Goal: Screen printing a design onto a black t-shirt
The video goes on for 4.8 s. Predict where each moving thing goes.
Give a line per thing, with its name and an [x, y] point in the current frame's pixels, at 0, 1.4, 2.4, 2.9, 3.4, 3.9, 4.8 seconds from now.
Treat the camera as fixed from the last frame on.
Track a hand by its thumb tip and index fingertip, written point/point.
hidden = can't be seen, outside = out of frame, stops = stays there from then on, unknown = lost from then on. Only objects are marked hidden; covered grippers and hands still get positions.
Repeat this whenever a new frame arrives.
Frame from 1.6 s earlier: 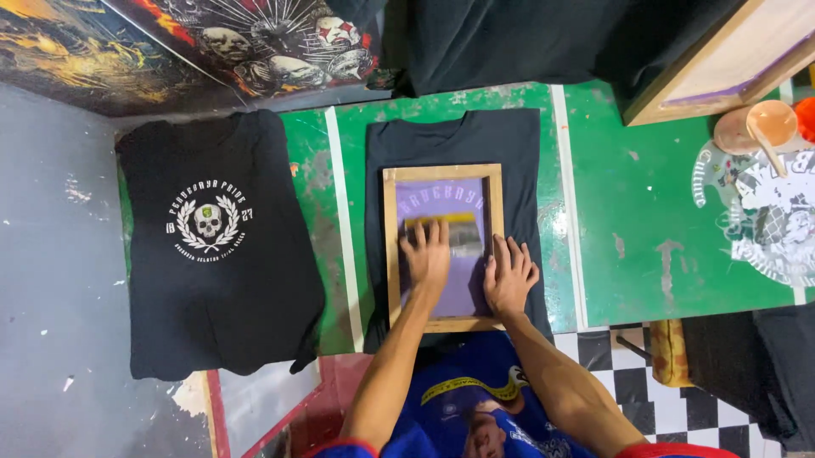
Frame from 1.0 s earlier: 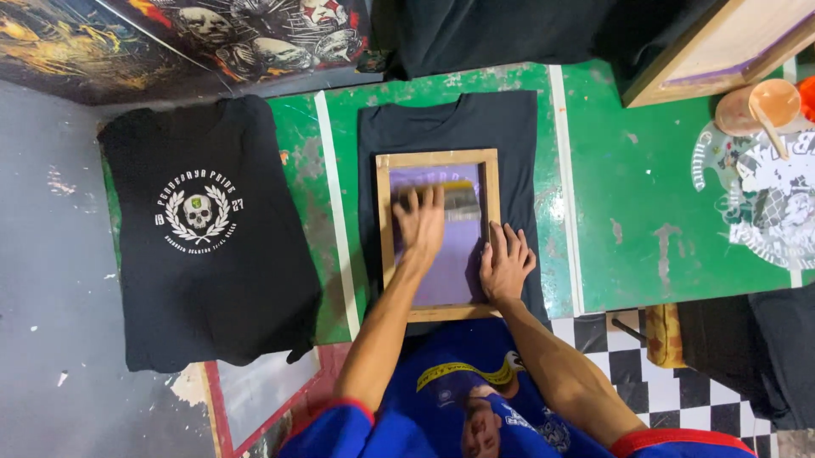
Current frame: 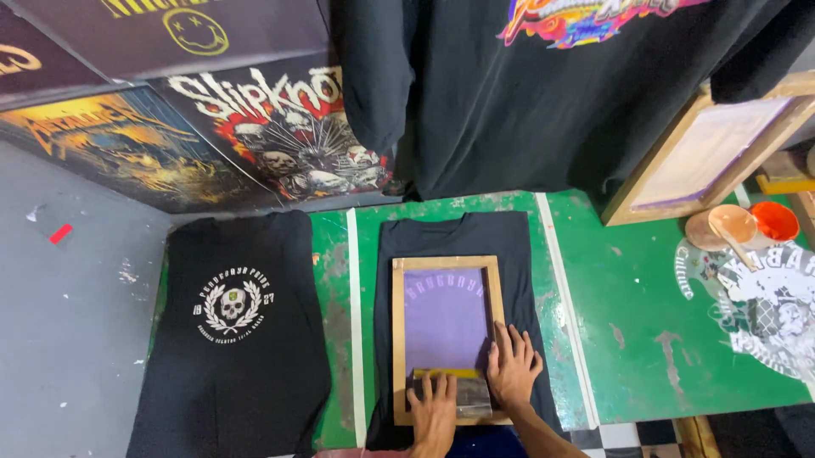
yellow-edged squeegee: [452, 391] [448, 335] [454, 383] [444, 286] [451, 406] [439, 293] [439, 301]
left hand: [448, 397]/[450, 376] [441, 348]/[447, 323] [448, 390]/[453, 369] [435, 290]/[444, 278] [447, 419]/[449, 394] [430, 312]/[439, 290] [407, 397]/[396, 363]
right hand: [494, 347]/[499, 324] [495, 347]/[500, 326] [493, 347]/[500, 324] [491, 345]/[502, 325] [493, 346]/[503, 326] [480, 414]/[491, 362] [498, 437]/[502, 407]

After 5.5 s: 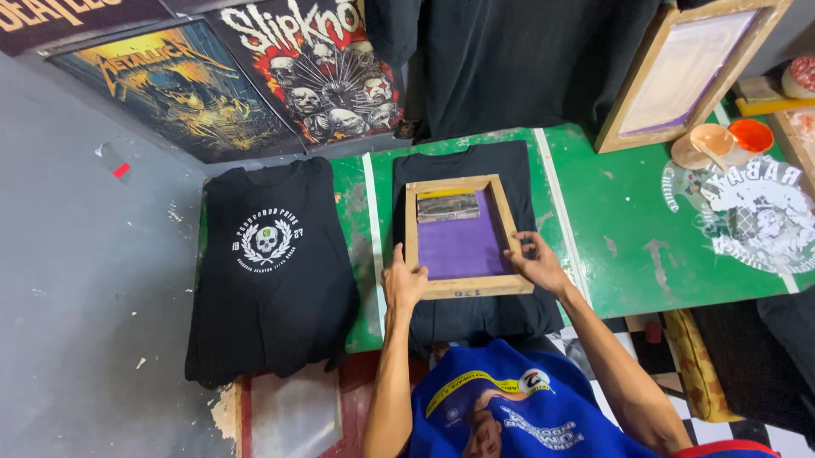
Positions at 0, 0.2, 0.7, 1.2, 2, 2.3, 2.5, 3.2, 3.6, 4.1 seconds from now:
yellow-edged squeegee: [447, 205] [446, 209] [450, 221] [512, 204] [620, 199] [619, 185] stops
small wooden screen frame with purple mesh: [462, 239] [461, 244] [462, 259] [533, 243] [639, 236] [643, 238] [640, 214] stops
black t-shirt with arched lettering: [469, 239] [469, 239] [469, 239] [469, 239] [469, 239] [469, 239] [469, 239] [465, 235] [527, 252] [807, 294]
left hand: [421, 269]/[399, 244] [422, 274]/[397, 248] [426, 276]/[413, 267] [495, 265]/[481, 258] [603, 251]/[586, 243] [609, 244]/[581, 240] [578, 233]/[546, 232] [411, 266]/[394, 262] [459, 229]/[454, 229] [708, 219]/[711, 204]
right hand: [502, 256]/[514, 239] [499, 259]/[517, 241] [500, 279]/[518, 258] [582, 252]/[593, 240] [686, 250]/[695, 242] [686, 242]/[710, 232] [650, 229]/[667, 218] [518, 248]/[529, 257] [615, 238]/[612, 241] outside

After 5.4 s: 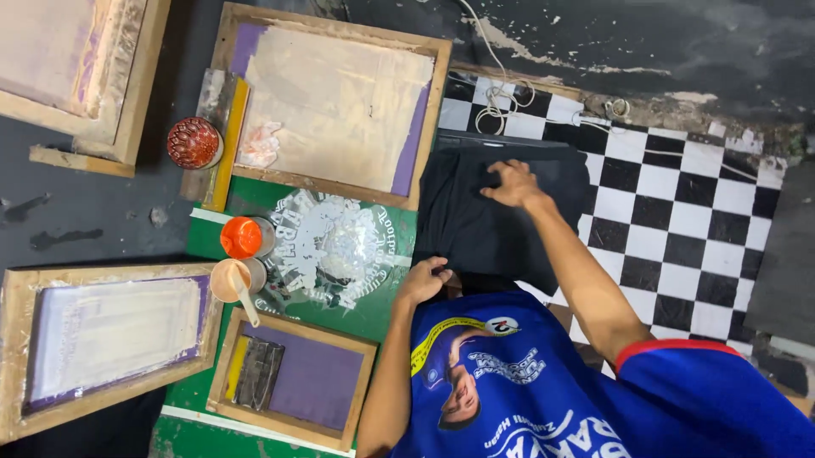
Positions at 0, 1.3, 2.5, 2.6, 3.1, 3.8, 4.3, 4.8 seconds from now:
stack of black t-shirts: [507, 223] [503, 222] [332, 439] outside outside outside outside outside
left hand: [451, 272]/[448, 262] [516, 247]/[515, 246] outside outside outside outside outside outside
right hand: [481, 193]/[488, 171] [528, 274]/[542, 241] outside outside outside outside outside outside

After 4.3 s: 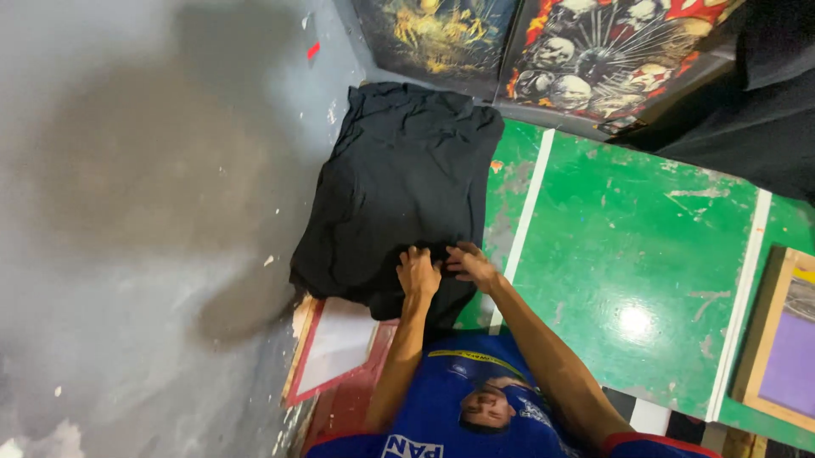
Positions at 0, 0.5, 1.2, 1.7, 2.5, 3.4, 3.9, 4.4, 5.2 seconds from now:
plain black t-shirt: hidden [413, 225] [647, 246] [653, 258] [621, 278] [691, 285] [734, 283] outside [808, 362]
left hand: [440, 262]/[428, 256] [386, 210]/[386, 201] [542, 258]/[579, 252] [558, 323]/[575, 314] [564, 249]/[563, 220] [661, 260]/[663, 256] [774, 327]/[787, 290] outside/[802, 356] outside
right hand: [452, 248]/[457, 245] [430, 231]/[428, 228] [594, 240]/[580, 247] [659, 345]/[649, 347] [662, 263]/[669, 256] [675, 267]/[677, 271] [765, 310]/[769, 306] outside outside

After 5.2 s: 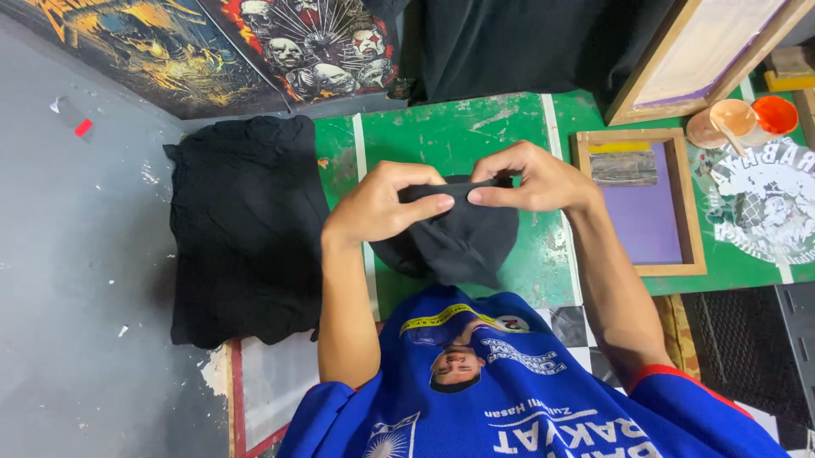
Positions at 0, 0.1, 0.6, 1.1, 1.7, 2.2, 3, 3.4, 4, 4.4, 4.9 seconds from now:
plain black t-shirt: [448, 232] [432, 227] [450, 228] [448, 229] [447, 199] [450, 203] [462, 194] [463, 205] [478, 214] [462, 203] [469, 200]
left hand: [450, 202]/[444, 205] [401, 196]/[389, 195] [441, 211]/[438, 208] [454, 204]/[454, 194] [452, 159]/[432, 133] [421, 189]/[413, 207] [456, 169]/[435, 156] [432, 182]/[414, 177] [443, 191]/[429, 168] [417, 195]/[414, 171] [392, 223]/[414, 181]
right hand: [470, 198]/[472, 203] [472, 198]/[476, 204] [471, 199]/[470, 203] [469, 198]/[465, 196] [472, 178]/[455, 164] [490, 170]/[492, 174] [532, 184]/[476, 189] [467, 192]/[473, 210] [561, 262]/[527, 231] [474, 193]/[489, 196] [545, 208]/[548, 178]

